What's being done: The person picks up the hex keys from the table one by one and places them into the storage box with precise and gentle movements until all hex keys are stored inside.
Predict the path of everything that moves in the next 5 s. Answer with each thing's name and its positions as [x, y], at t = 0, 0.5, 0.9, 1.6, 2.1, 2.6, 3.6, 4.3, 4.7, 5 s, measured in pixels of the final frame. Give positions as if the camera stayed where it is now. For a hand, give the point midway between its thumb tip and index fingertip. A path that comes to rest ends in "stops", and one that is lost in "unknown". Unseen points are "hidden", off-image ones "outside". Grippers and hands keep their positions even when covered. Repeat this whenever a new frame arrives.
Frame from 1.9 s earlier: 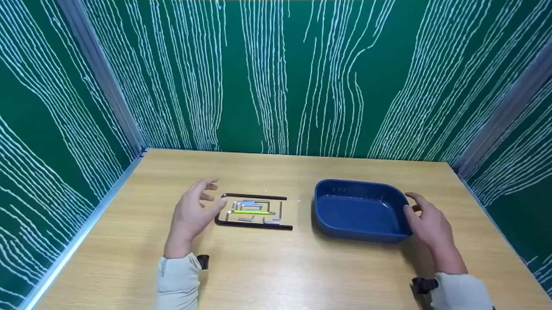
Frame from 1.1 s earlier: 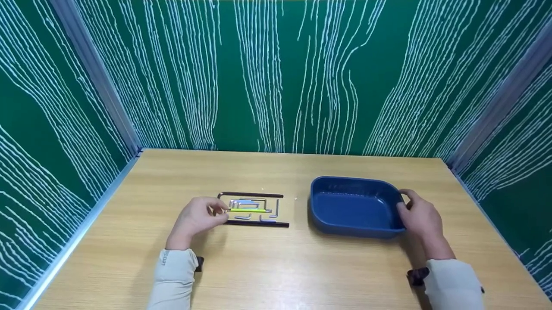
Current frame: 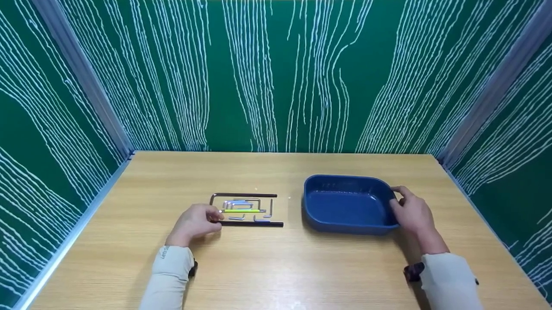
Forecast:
long black hex key: [247, 224] [247, 223] [246, 223] [247, 224] [247, 222] [248, 222] [251, 219] [254, 209] [259, 205] [267, 200]
left hand: [232, 223] [231, 222] [232, 222] [232, 223] [232, 222] [235, 220] [239, 215] [241, 205] [246, 201] [255, 198]

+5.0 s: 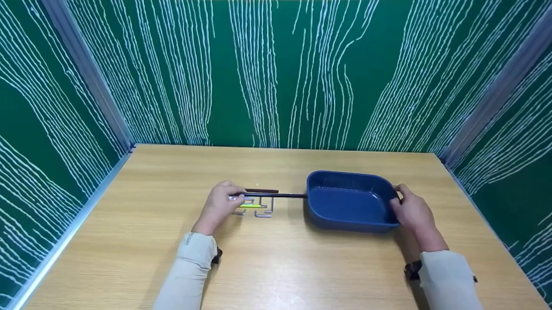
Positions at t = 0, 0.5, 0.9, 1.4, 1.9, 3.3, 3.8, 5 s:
long black hex key: [269, 195] [267, 192] [266, 186] [287, 190] [311, 192] [340, 208] [347, 210] [357, 216]
left hand: [256, 193] [253, 190] [251, 186] [274, 187] [298, 188] [333, 196] [341, 198] [344, 205]

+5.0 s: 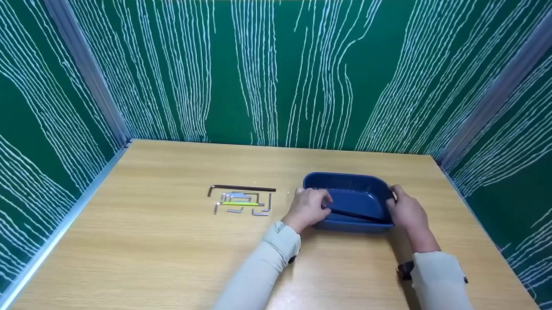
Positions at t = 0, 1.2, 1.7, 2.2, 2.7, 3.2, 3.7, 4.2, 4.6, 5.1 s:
left hand: [342, 205] [334, 207] [334, 201] [343, 207] [344, 203] [343, 200] [335, 196] [320, 187] [309, 184] [275, 178]

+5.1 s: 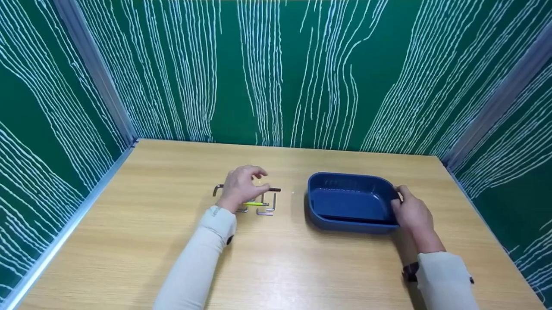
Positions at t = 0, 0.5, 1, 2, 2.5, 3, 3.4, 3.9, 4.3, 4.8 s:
long dark brown hex key: [270, 189] [270, 189] [270, 189] [252, 186] stops
left hand: [280, 178] [252, 178] [237, 184] [233, 187] [234, 187] [233, 187] [232, 185] stops

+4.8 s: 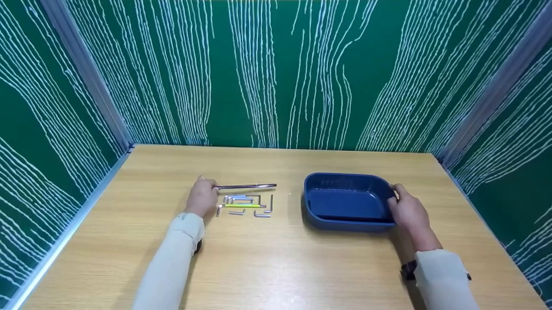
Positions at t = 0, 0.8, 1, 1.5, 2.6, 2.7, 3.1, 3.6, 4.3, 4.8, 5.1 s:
long dark brown hex key: [244, 187] [260, 182] [266, 178] [283, 177] [312, 185] [315, 185] [323, 190] [324, 192] [333, 190] [337, 194] [338, 196]
left hand: [229, 185] [243, 179] [249, 177] [265, 175] [297, 179] [301, 179] [309, 183] [314, 184] [327, 183] [329, 191] [329, 195]

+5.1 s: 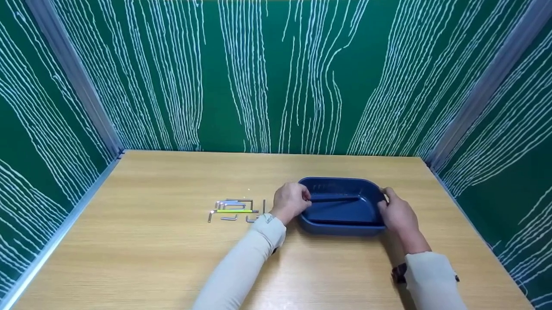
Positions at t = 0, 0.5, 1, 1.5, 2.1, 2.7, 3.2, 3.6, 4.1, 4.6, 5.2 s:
left hand: [321, 199] [322, 204] [323, 206] [323, 207] [325, 204] [327, 201] [325, 198] [317, 194] [304, 187] [276, 187] [262, 197]

